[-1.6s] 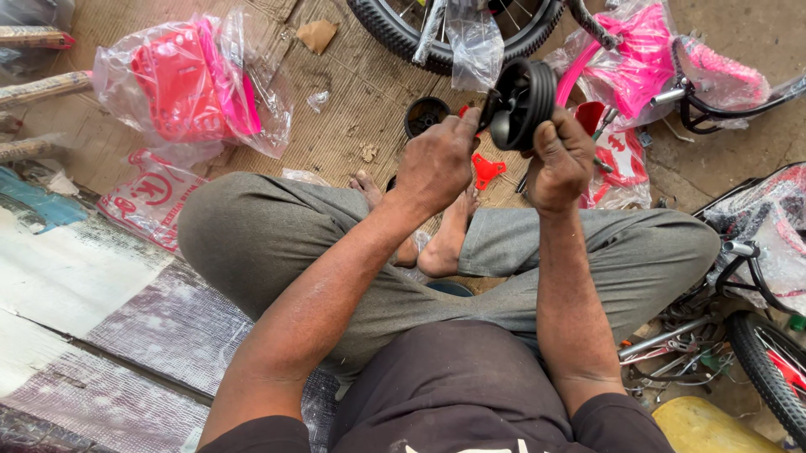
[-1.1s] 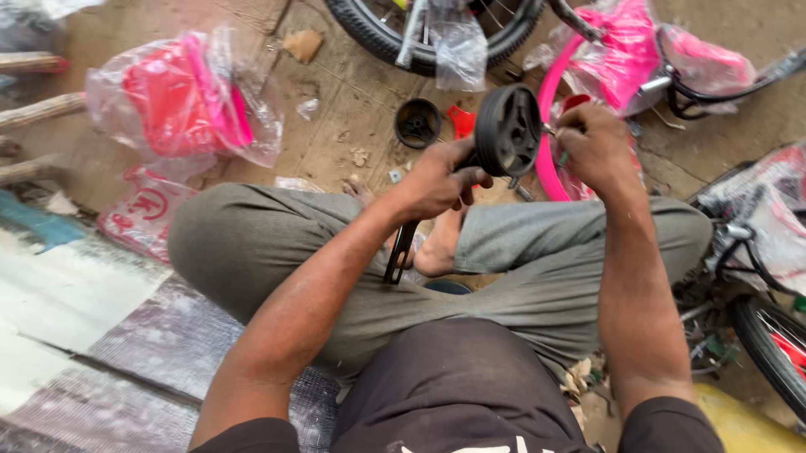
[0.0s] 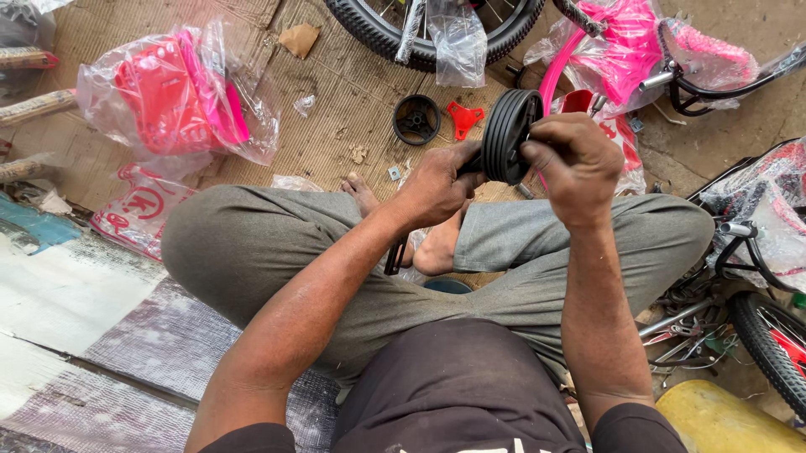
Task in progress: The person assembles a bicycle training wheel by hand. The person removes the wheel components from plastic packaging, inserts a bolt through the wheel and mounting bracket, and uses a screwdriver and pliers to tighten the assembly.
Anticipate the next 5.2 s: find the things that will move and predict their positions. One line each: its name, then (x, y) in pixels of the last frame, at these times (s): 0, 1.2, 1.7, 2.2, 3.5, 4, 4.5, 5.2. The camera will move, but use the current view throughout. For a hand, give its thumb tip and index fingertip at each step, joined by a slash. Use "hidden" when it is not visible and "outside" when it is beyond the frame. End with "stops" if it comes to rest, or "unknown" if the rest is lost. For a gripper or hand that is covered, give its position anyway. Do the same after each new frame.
black training wheel with bracket: (511, 136) (462, 82) (466, 108) (499, 157) (516, 166) (512, 161) (514, 164) (515, 168)
left hand: (483, 179)/(488, 159) (445, 132)/(459, 81) (406, 117)/(464, 135) (455, 176)/(493, 193) (518, 215)/(504, 177) (517, 208)/(498, 178) (506, 181)/(502, 176) (511, 205)/(503, 175)
right hand: (525, 144)/(535, 132) (428, 160)/(426, 153) (423, 155)/(423, 150) (539, 115)/(538, 111) (538, 172)/(555, 157) (527, 166)/(533, 157) (526, 166)/(531, 152) (529, 171)/(536, 160)

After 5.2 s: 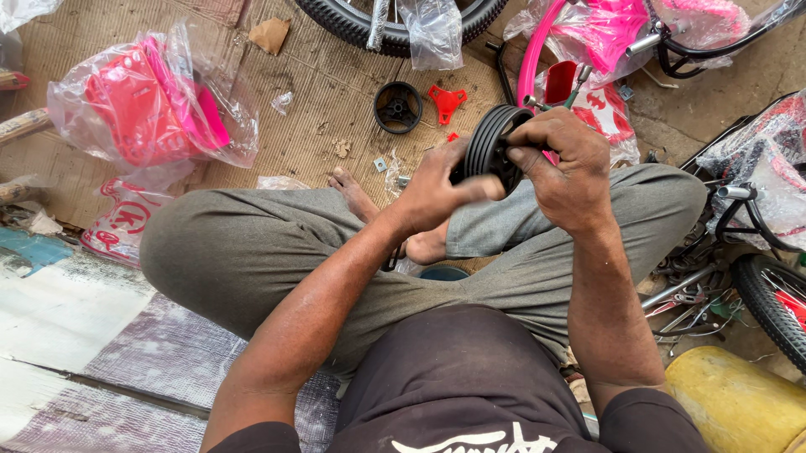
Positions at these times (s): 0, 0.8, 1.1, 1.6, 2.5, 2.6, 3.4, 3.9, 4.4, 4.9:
black training wheel with bracket: (496, 148) (492, 145) (491, 147) (488, 150) (468, 156) (469, 157) (390, 120) (410, 113) (416, 114) (433, 120)
red-handled screwdriver: hidden hidden hidden hidden hidden hidden hidden (502, 258) (502, 258) (531, 252)
left hand: (496, 187)/(488, 157) (485, 179)/(488, 150) (484, 180)/(490, 150) (486, 188)/(487, 153) (464, 161)/(468, 135) (464, 162)/(467, 137) (384, 130)/(391, 84) (405, 121)/(411, 85) (413, 121)/(418, 87) (435, 137)/(436, 72)
right hand: (510, 151)/(516, 139) (504, 149)/(506, 136) (515, 146)/(518, 131) (502, 149)/(509, 138) (496, 157)/(512, 128) (499, 160)/(514, 131) (628, 276)/(630, 273) (559, 234)/(566, 225) (512, 242)/(509, 242) (503, 242)/(515, 228)

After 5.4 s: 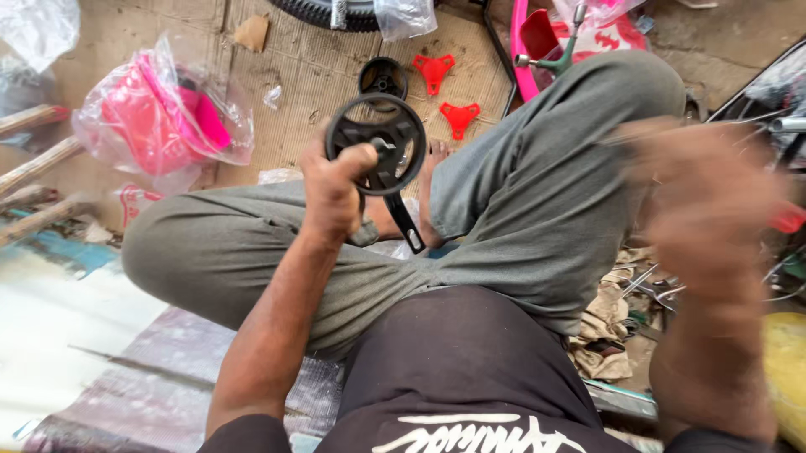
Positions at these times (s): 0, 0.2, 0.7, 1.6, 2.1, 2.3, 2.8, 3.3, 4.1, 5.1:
black training wheel with bracket: (375, 143) (381, 164) (382, 162) (398, 176) (386, 168) (384, 172) (397, 171) (344, 124) (294, 100) (286, 98)
red-handled screwdriver: (545, 193) (560, 170) (511, 148) (519, 201) (515, 227) (518, 205) (518, 173) (503, 198) (491, 219) (492, 218)
left hand: (366, 154)/(363, 126) (376, 171)/(369, 144) (383, 167)/(369, 148) (406, 188)/(375, 161) (383, 175)/(373, 159) (384, 176)/(372, 161) (398, 172)/(384, 156) (338, 134)/(332, 120) (283, 105)/(275, 83) (284, 109)/(279, 78)
right hand: (653, 172)/(637, 145) (470, 184)/(433, 152) (423, 175)/(409, 145) (436, 195)/(422, 189) (423, 195)/(420, 185) (420, 191)/(422, 179) (428, 180)/(435, 175) (641, 137)/(639, 134) (495, 234)/(497, 226) (530, 249)/(531, 243)

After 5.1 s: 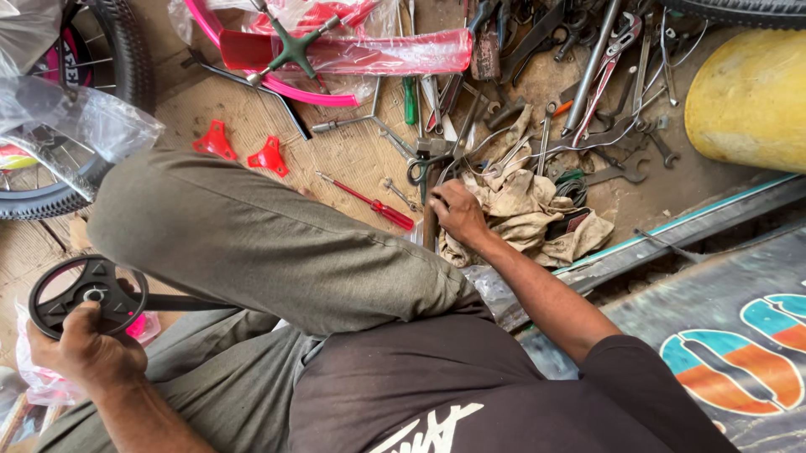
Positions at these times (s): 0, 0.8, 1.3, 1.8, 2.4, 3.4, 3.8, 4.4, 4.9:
black training wheel with bracket: (89, 298) (100, 293) (98, 297) (31, 338) (81, 326) (122, 316) (163, 275) (113, 310) (111, 316)
blue-handled pliers: hidden hidden hidden (483, 129) (531, 130) (247, 281) (219, 248) (230, 305) (197, 347)
black-handled scissors: (426, 165) (415, 153) (403, 122) hidden hidden hidden hidden hidden hidden
left hand: (94, 308)/(69, 291) (102, 303)/(77, 285) (99, 312)/(64, 289) (33, 354)/outside (74, 342)/(55, 317) (147, 321)/(83, 322) (180, 285)/(156, 278) (123, 322)/(87, 309) (135, 327)/(85, 337)
right hand: (438, 198)/(438, 192) (438, 183)/(448, 169) (502, 215)/(500, 205) (494, 168)/(486, 150) (531, 108)/(522, 74) (265, 317)/(228, 277) (212, 226)/(180, 218) (245, 347)/(228, 324) (216, 362)/(208, 399)

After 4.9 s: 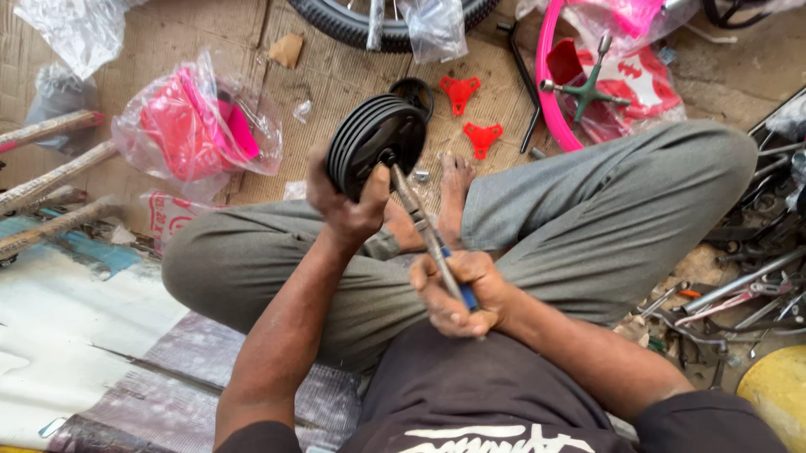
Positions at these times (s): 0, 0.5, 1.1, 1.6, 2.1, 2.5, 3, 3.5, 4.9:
black training wheel with bracket: (377, 147) (345, 122) (384, 114) (364, 104) (363, 100) (359, 97) (368, 97) (363, 106) (396, 146)
red three-pronged hub cap: (481, 137) (481, 137) (471, 40) (363, 109) (369, 106) (370, 101) (374, 105) (372, 118) (402, 165)
blue-handled pliers: (428, 234) (389, 180) stops
left hand: (380, 171)/(344, 143) (281, 130)/(308, 98) (341, 111)/(348, 100) (321, 100)/(352, 72) (320, 100)/(352, 69) (321, 101)/(347, 68) (331, 99)/(355, 70) (362, 107)/(347, 78) (389, 164)/(381, 117)
right hand: (451, 263)/(416, 281) (428, 175)/(437, 163) (466, 57)/(478, 27) (369, 132)/(373, 101) (367, 129)/(373, 105) (373, 129)/(368, 106) (375, 130)/(371, 107) (382, 137)/(380, 106) (445, 130)/(440, 92)

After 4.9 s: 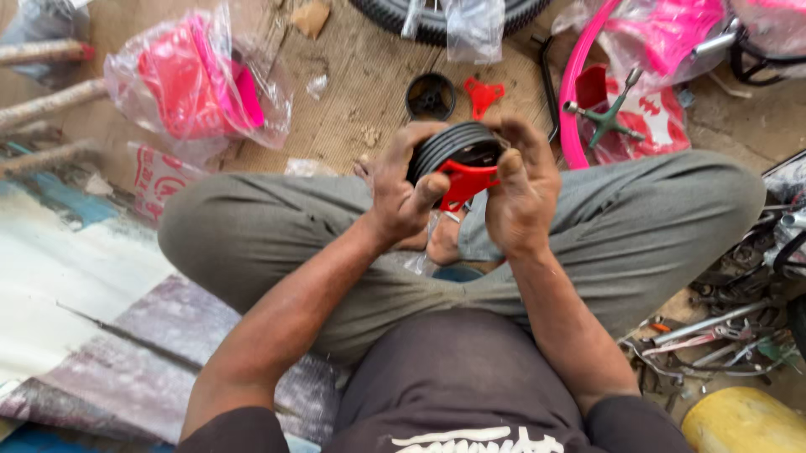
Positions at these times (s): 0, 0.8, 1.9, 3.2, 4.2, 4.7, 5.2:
black training wheel with bracket: (453, 159) (452, 154) (432, 144) (445, 148) (448, 146) (439, 153) (435, 147)
red three-pronged hub cap: (465, 181) (479, 167) (450, 159) (460, 157) (455, 156) (451, 161) (442, 163)
left hand: (447, 177)/(441, 125) (462, 195)/(440, 136) (406, 164)/(405, 124) (435, 179)/(422, 115) (466, 173)/(448, 114) (435, 167)/(440, 121) (423, 138)/(432, 134)
right hand: (510, 154)/(508, 114) (497, 168)/(511, 150) (469, 177)/(461, 167) (489, 175)/(473, 138) (450, 169)/(479, 143) (440, 163)/(474, 134) (437, 159)/(463, 137)

